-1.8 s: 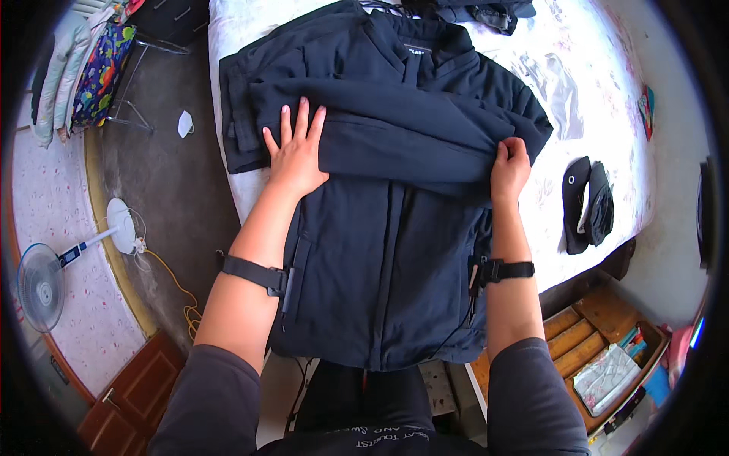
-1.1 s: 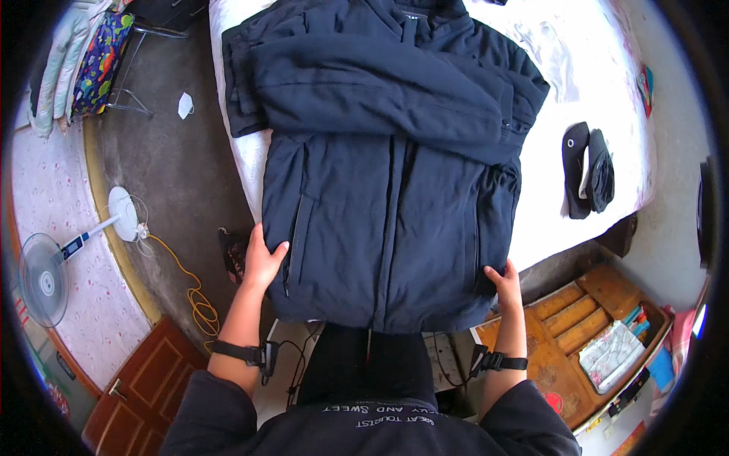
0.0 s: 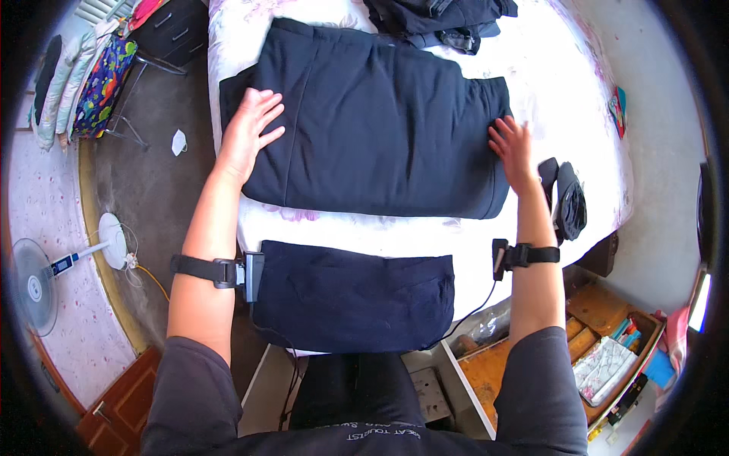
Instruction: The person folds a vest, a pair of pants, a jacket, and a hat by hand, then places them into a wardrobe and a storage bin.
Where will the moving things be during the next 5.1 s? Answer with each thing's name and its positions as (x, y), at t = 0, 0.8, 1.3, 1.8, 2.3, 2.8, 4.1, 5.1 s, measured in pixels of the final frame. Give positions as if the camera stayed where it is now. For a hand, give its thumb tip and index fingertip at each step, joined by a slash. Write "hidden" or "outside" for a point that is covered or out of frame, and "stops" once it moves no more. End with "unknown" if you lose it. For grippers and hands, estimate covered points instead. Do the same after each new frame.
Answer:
dark padded zip jacket: (378, 131) (378, 142) (361, 200) (354, 226) (354, 226) (354, 226) (381, 170) outside
folded dark navy knit garment: (353, 299) (353, 299) (353, 299) (353, 299) (342, 340) (329, 386) (368, 298) outside
left hand: (254, 93)/(272, 93) (276, 150)/(256, 143) (223, 214)/(224, 207) (225, 266)/(231, 268) (291, 324)/(293, 314) (225, 373)/(235, 325) (262, 289)/(245, 251) outside/(393, 448)
right hand: (526, 123)/(504, 116) (498, 174)/(502, 180) (505, 241)/(497, 241) (465, 296)/(457, 300) (411, 330)/(418, 318) (461, 392)/(463, 346) (449, 301)/(469, 280) outside

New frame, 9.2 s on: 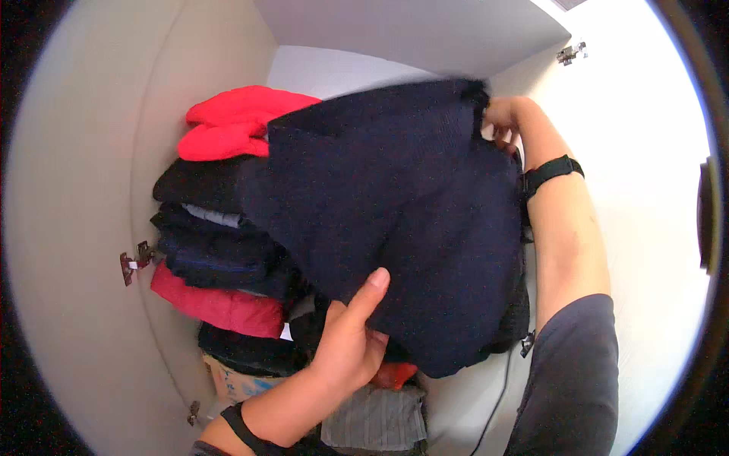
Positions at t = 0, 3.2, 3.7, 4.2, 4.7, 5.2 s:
right hand: (474, 103)/(478, 72) outside unknown

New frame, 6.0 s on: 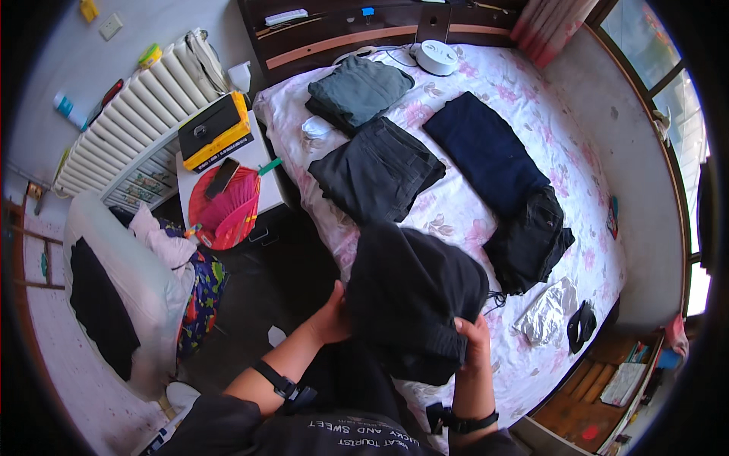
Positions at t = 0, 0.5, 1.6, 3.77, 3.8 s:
folded black drawstring pants: (416, 299) (394, 138) (384, 159) (383, 151) (383, 151)
folded navy blue sweater: (484, 152) (484, 152) (485, 148) (481, 195) (485, 204)
left hand: (337, 280)/(381, 294) (358, 133)/(354, 126) (391, 175)/(394, 154) (386, 168)/(394, 148) (385, 167)/(394, 147)
right hand: (454, 322)/(451, 294) (415, 189)/(416, 176) (507, 211)/(502, 210) (482, 210)/(485, 213) (480, 222)/(482, 225)

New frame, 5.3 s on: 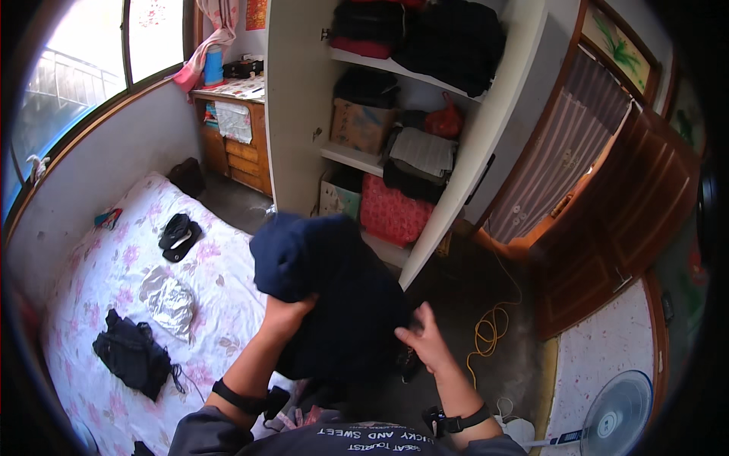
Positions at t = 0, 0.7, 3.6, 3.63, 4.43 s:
folded navy blue sweater: (330, 296) (407, 149) (457, 8) (459, 9) (446, 14)
left hand: (315, 296)/(306, 269) (439, 168)/(461, 156) (387, 113)/(394, 107) (387, 114)/(395, 108) (407, 84)/(413, 63)
right hand: (396, 334)/(419, 303) (408, 212)/(423, 184) (456, 33)/(453, 9) (457, 32)/(454, 8) (437, 54)/(446, 25)

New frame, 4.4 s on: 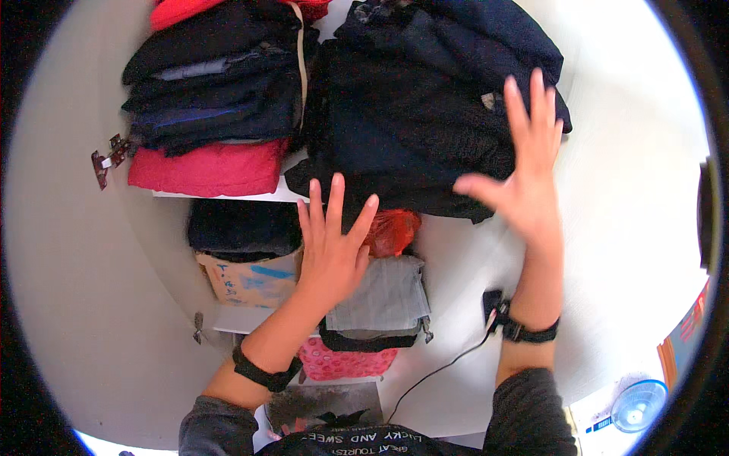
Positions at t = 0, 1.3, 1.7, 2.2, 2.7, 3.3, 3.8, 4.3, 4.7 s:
pale green storage box: (263, 353) (263, 353) (263, 353) (263, 353) (263, 353) (269, 344) (266, 360) (269, 377) (271, 381)
left hand: (364, 247)/(379, 199) (377, 204)/(399, 163) (324, 248)/(331, 215) (240, 388)/(238, 371) (258, 431)/(243, 419) (284, 439)/(273, 430) (287, 434)/(279, 426) (291, 437)/(280, 429) (292, 444)/(279, 437)
right hand: (464, 176)/(511, 81) (485, 112)/(494, 58) (477, 90)/(483, 53) (347, 295)/(355, 272) (297, 377)/(290, 366) (292, 360)/(291, 354) (294, 401)/(296, 398) (301, 428)/(300, 426) (302, 430)/(298, 428)

